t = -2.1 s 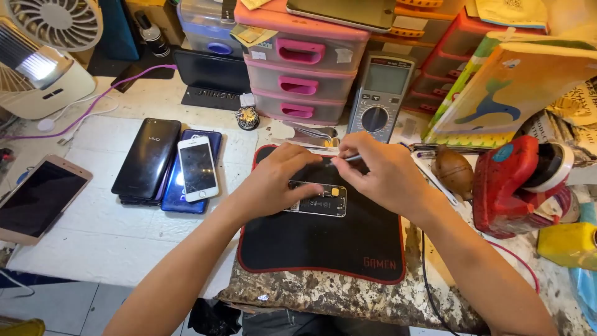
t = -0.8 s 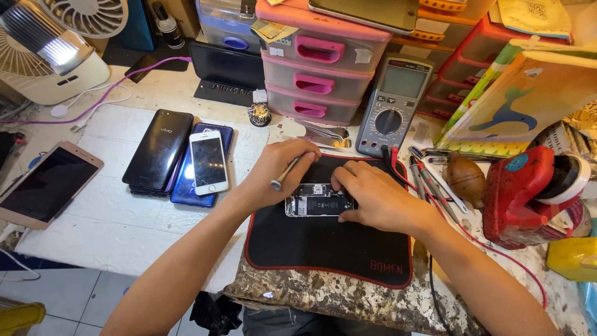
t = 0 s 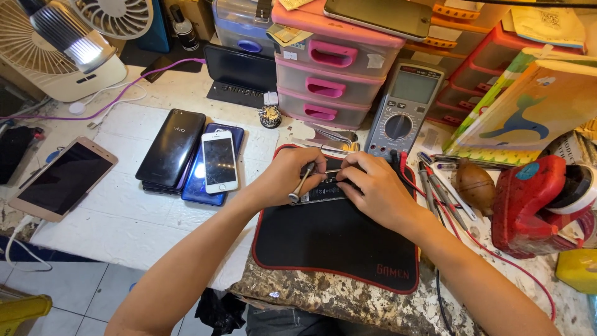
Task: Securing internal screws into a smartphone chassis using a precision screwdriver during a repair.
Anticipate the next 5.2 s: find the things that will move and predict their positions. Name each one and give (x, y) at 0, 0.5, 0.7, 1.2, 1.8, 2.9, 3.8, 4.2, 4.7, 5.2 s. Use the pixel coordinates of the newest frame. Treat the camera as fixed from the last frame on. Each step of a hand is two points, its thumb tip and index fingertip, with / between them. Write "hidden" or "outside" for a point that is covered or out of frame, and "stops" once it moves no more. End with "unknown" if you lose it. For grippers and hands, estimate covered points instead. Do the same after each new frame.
opened silver iPhone chassis: (322, 189) (323, 187) (322, 188) (325, 187) (327, 183) (327, 182) (328, 179) (329, 178) stops
silver precision screwdriver: (303, 181) (304, 183) (306, 185) (307, 185) (302, 179) (303, 178) (295, 164) (293, 162) (290, 158) (289, 155)
left hand: (322, 179)/(322, 176) (320, 178)/(322, 175) (323, 179)/(324, 176) (323, 179)/(324, 176) (321, 174)/(322, 170) (322, 170)/(322, 169) (325, 165)/(321, 159) (329, 165)/(323, 160) (329, 156)/(324, 154) (324, 160)/(323, 151)
right hand: (340, 183)/(343, 182) (338, 183)/(337, 182) (340, 183)/(342, 182) (340, 183)/(342, 184) (340, 183)/(338, 183) (338, 177)/(336, 176) (348, 175)/(339, 163) (348, 171)/(339, 162) (347, 169)/(341, 170) (349, 168)/(342, 166)

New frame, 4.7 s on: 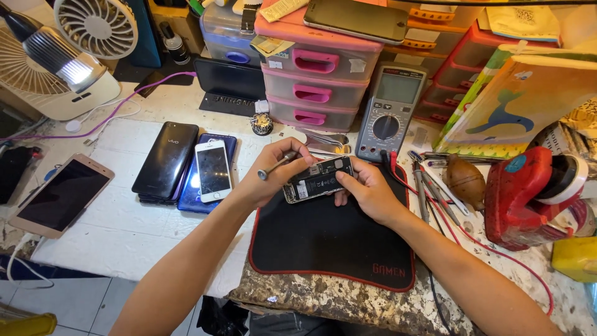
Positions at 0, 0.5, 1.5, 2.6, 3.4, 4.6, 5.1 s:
opened silver iPhone chassis: (319, 180) (320, 178) (324, 188) (333, 174) stops
left hand: (317, 160)/(312, 159) (312, 165)/(311, 155) (321, 176)/(319, 166) (316, 164)/(318, 157) stops
right hand: (337, 172)/(331, 173) (339, 171)/(332, 170) (324, 210)/(329, 166) (337, 171)/(342, 162) (332, 178)/(344, 162) (335, 177)/(342, 166) (336, 178)/(344, 167)

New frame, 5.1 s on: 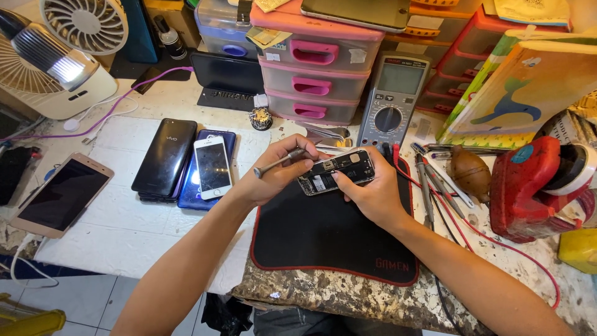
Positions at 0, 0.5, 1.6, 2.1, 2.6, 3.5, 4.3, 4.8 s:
opened silver iPhone chassis: (336, 173) (335, 173) (337, 185) (338, 169) (337, 170) (334, 177) (332, 183) (333, 183)
silver precision screwdriver: (281, 161) (281, 161) (262, 148) (273, 157) (272, 158) (277, 162) (280, 168) (282, 167)
left hand: (312, 161)/(315, 153) (313, 162)/(316, 154) (292, 137)/(292, 135) (309, 155)/(308, 146) (308, 155)/(307, 147) (311, 164)/(303, 148) (306, 171)/(305, 151) (310, 171)/(305, 149)
right hand: (336, 173)/(345, 162) (335, 173)/(345, 162) (338, 204)/(328, 159) (332, 191)/(341, 148) (328, 193)/(339, 149) (327, 193)/(332, 151) (322, 197)/(328, 158) (326, 199)/(329, 160)

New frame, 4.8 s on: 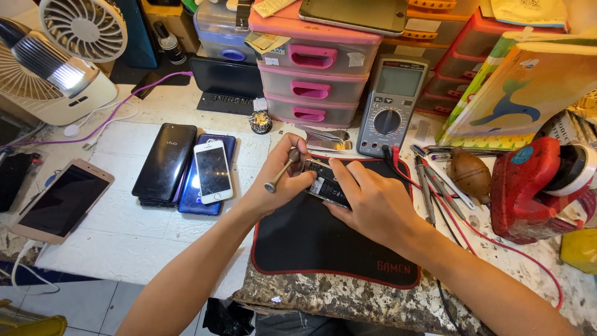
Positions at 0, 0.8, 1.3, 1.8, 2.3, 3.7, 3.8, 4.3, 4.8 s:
opened silver iPhone chassis: (334, 186) (329, 190) (326, 196) (334, 185) stops
right hand: (327, 203)/(330, 163) (327, 207)/(326, 168) (325, 216)/(323, 171) (329, 206)/(335, 160) stops

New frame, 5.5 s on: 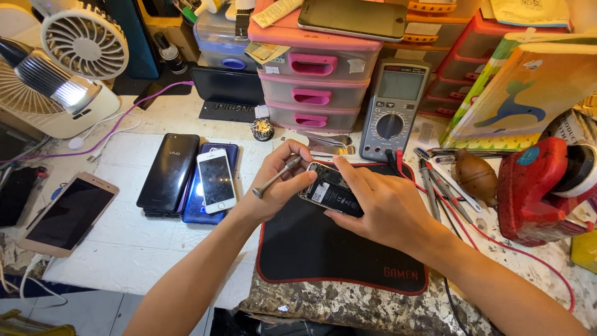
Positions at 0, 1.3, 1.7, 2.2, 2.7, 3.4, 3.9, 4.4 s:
opened silver iPhone chassis: (336, 190) (337, 189) (339, 186) (336, 201) (331, 204) (337, 196) (336, 199) (334, 181)
silver precision screwdriver: (278, 175) (277, 173) (277, 171) (277, 170) (277, 172) (267, 171) (274, 170) (278, 180)
left hand: (314, 173)/(309, 159) (315, 167)/(309, 157) (311, 164)/(310, 158) (314, 160)/(311, 159) (320, 166)/(310, 159) (299, 151)/(312, 157) (309, 159)/(315, 155) (317, 170)/(316, 162)
right hand: (329, 210)/(335, 160) (330, 208)/(325, 171) (330, 207)/(336, 160) (346, 185)/(329, 183) (340, 198)/(324, 189) (349, 183)/(326, 187) (346, 183)/(331, 184) (342, 190)/(340, 176)

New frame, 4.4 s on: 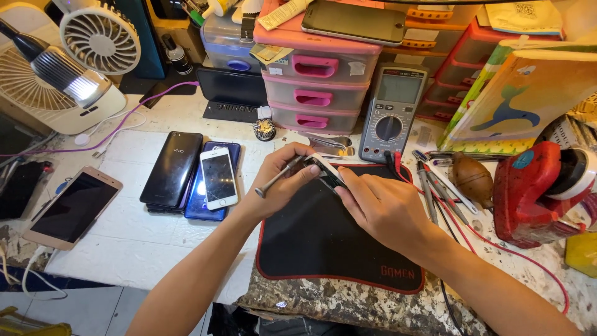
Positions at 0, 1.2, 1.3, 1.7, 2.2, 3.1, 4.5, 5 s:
opened silver iPhone chassis: (334, 177) (342, 186) (338, 185) (335, 197) (338, 197) (338, 190) (352, 184) (346, 186)
silver precision screwdriver: (280, 175) (280, 188) (280, 187) (273, 175) (277, 170) (271, 164) (273, 170) (274, 171)
left hand: (317, 167)/(317, 159) (322, 183)/(330, 141) (321, 182)/(328, 138) (320, 163)/(323, 165) (319, 165)/(327, 172) (306, 152)/(325, 163) (310, 161)/(322, 169) (311, 162)/(322, 169)
right hand: (341, 186)/(339, 172) (353, 204)/(328, 202) (349, 201)/(330, 198) (342, 184)/(334, 175) (344, 185)/(336, 180) (345, 178)/(332, 176) (347, 169)/(334, 171) (351, 171)/(340, 166)

